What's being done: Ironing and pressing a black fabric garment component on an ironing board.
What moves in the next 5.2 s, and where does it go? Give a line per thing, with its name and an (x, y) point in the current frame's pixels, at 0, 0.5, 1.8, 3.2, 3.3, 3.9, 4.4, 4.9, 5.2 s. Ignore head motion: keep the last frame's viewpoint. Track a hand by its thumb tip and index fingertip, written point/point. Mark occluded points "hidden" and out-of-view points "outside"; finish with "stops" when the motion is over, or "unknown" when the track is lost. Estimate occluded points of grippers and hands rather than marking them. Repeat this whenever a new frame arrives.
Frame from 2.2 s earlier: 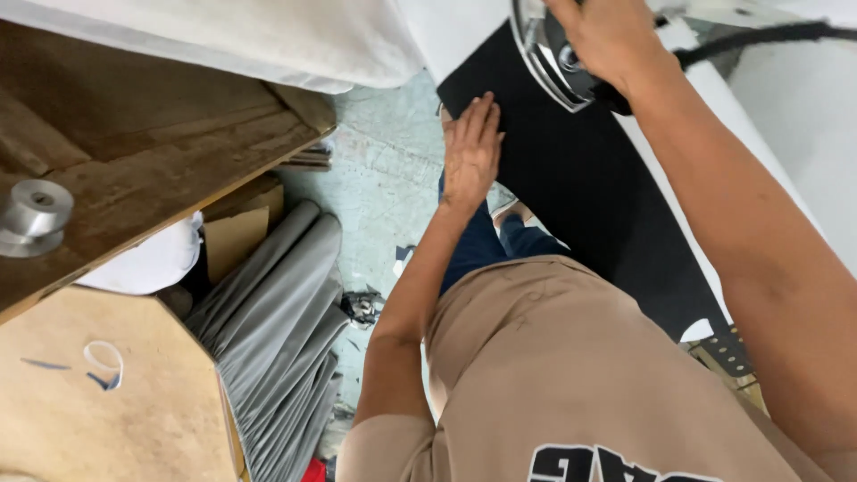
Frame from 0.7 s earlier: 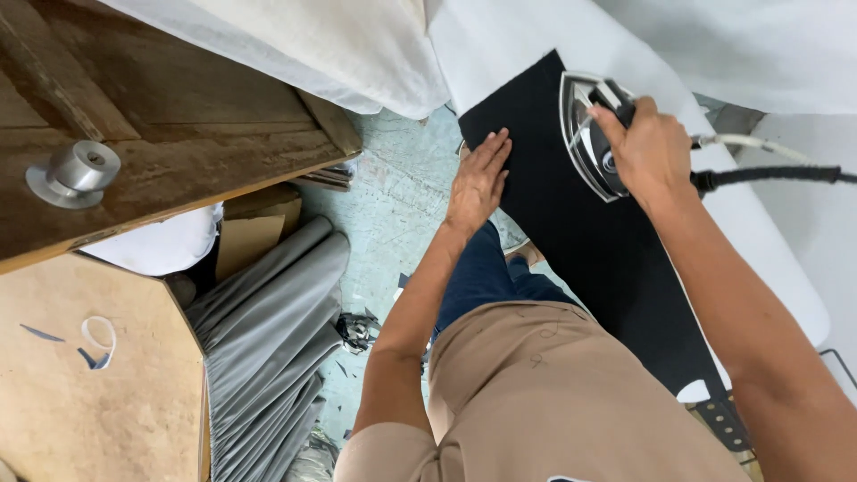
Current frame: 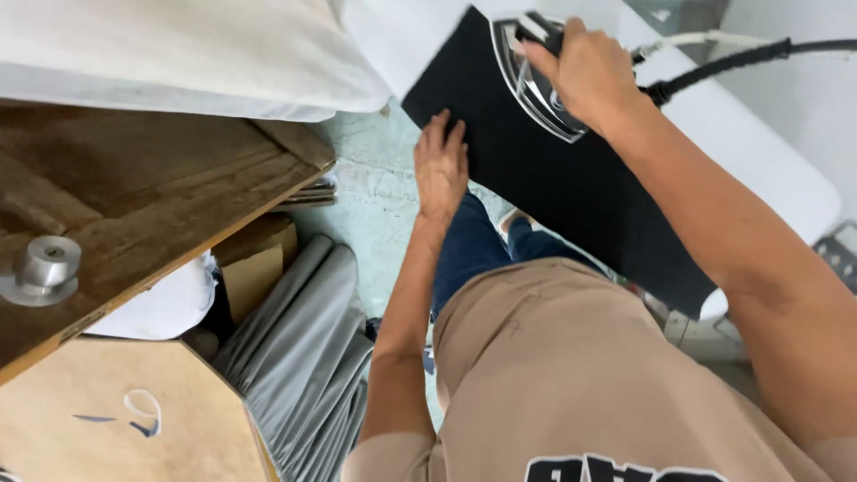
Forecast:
steel steam iron with black handle: (546, 78) (691, 218) (843, 306) (792, 306) stops
black fabric garment panel: (556, 174) (578, 176) (600, 192) (580, 186) (580, 184) (605, 209) (637, 206) (790, 126) (662, 152)
left hand: (460, 146)/(461, 120) (520, 143)/(527, 117) (621, 203)/(643, 192) (631, 205)/(662, 186) (628, 205)/(658, 185) (613, 180)/(604, 170) (648, 145)/(634, 146) (675, 107)/(721, 103) (548, 158)/(567, 163)
right hand: (522, 47)/(573, 45) (693, 195)/(720, 208) outside (731, 275)/(767, 267) (697, 269)/(737, 258) (752, 279)/(765, 269) (823, 216)/(823, 216) outside (749, 252)/(743, 255)

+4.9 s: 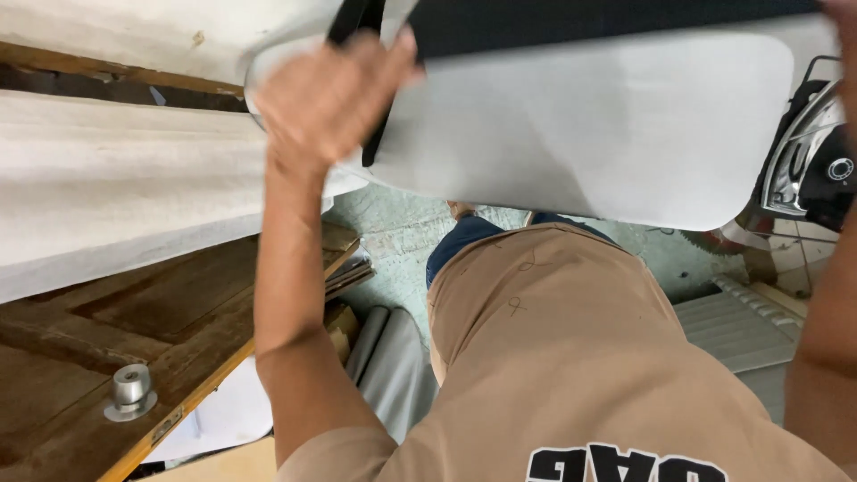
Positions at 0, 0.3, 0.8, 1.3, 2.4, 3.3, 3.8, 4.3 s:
black fabric garment panel: (562, 20) (525, 94) (515, 132) (519, 140) (513, 120) (509, 121) (512, 121) (516, 123)
left hand: (421, 64)/(410, 46) (442, 148)/(454, 144) (451, 192)/(468, 182) (478, 188)/(489, 180) (573, 170)/(591, 158) (570, 171)/(590, 158) (572, 174)/(594, 161) (582, 178)/(594, 160)
right hand: (817, 23)/(810, 39) (677, 134)/(674, 140) (626, 180)/(625, 180) (633, 174)/(636, 174) (637, 149)/(645, 152) (633, 155)/(644, 153) (634, 154)/(647, 149) (605, 198)/(617, 155)

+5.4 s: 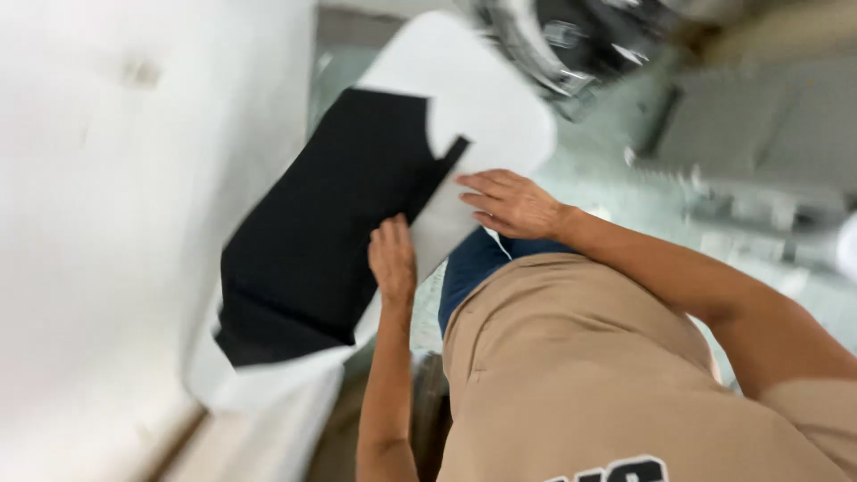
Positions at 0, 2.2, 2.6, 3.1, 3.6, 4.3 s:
black fabric garment panel: (328, 221) outside outside hidden hidden hidden
black fabric garment panel: hidden outside outside outside (558, 183) (452, 202)
left hand: (398, 224)/(399, 216) outside outside (775, 242)/(720, 238) (423, 341)/(425, 354) (370, 286)/(334, 300)
right hand: (471, 216)/(458, 196) outside outside outside outside (500, 127)/(490, 90)

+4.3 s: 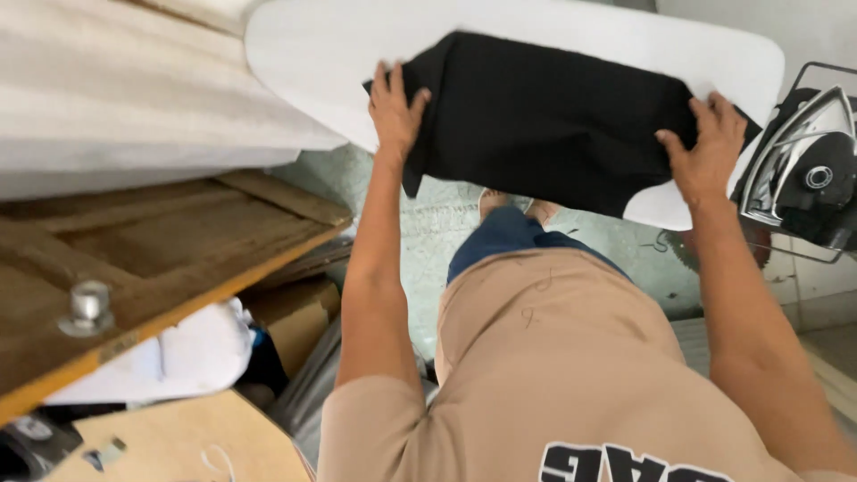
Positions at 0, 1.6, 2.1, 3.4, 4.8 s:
black fabric garment panel: (556, 123) outside (500, 98) (500, 106) (497, 108)
left hand: (424, 91)/(395, 58) outside (319, 124)/(327, 107) (623, 216)/(643, 196) (645, 213)/(652, 176)

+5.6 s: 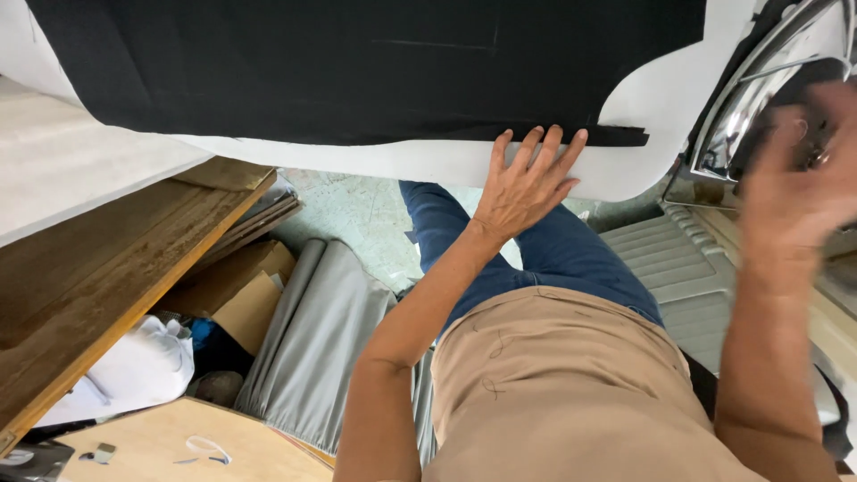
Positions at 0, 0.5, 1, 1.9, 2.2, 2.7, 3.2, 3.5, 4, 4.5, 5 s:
black fabric garment panel: (355, 67) (361, 74) (505, 54) (342, 118) (350, 100) (318, 95) (331, 95) stops
left hand: (576, 174)/(581, 135) (574, 140)/(581, 139) (442, 163)/(433, 175) (44, 23)/(79, 53) (182, 12)/(116, 6) (511, 97)/(528, 55) (519, 85)/(540, 90) (520, 110)/(536, 108) (513, 110)/(544, 106) (560, 107)/(556, 112) (562, 121)/(588, 118)
right hand: (772, 106)/(770, 97) (581, 200)/(585, 182) (462, 134)/(484, 106) (600, 100)/(593, 89) (601, 132)/(599, 88) (594, 142)/(621, 125) (621, 116)/(620, 109) (639, 124)/(609, 130) (651, 133)/(608, 130) (644, 132)/(609, 136) (643, 133)/(620, 135)

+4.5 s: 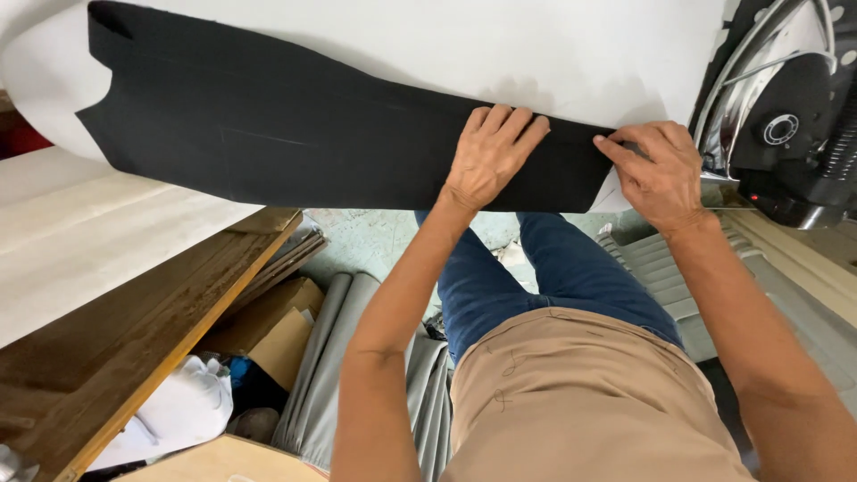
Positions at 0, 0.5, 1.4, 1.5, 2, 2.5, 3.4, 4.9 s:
steel steam iron with black handle: (779, 120) (779, 120) (779, 120) (779, 120) (779, 120) (779, 120) (688, 180) (674, 164)
black fabric garment panel: (335, 134) (336, 133) (332, 131) (333, 131) (335, 132) (340, 136) (325, 135) (352, 164)
left hand: (541, 121)/(538, 126) (549, 134)/(572, 129) (557, 139)/(581, 122) (559, 140)/(583, 124) (560, 150)/(588, 137) (542, 146)/(584, 139) (539, 146)/(582, 136) (483, 122)/(510, 106)
right hand: (630, 136)/(595, 143) (629, 137)/(606, 142) (624, 136)/(607, 134) (624, 136)/(607, 135) (625, 154)/(604, 140) (826, 60)/outside (690, 194)/(720, 180) (670, 188)/(711, 169)

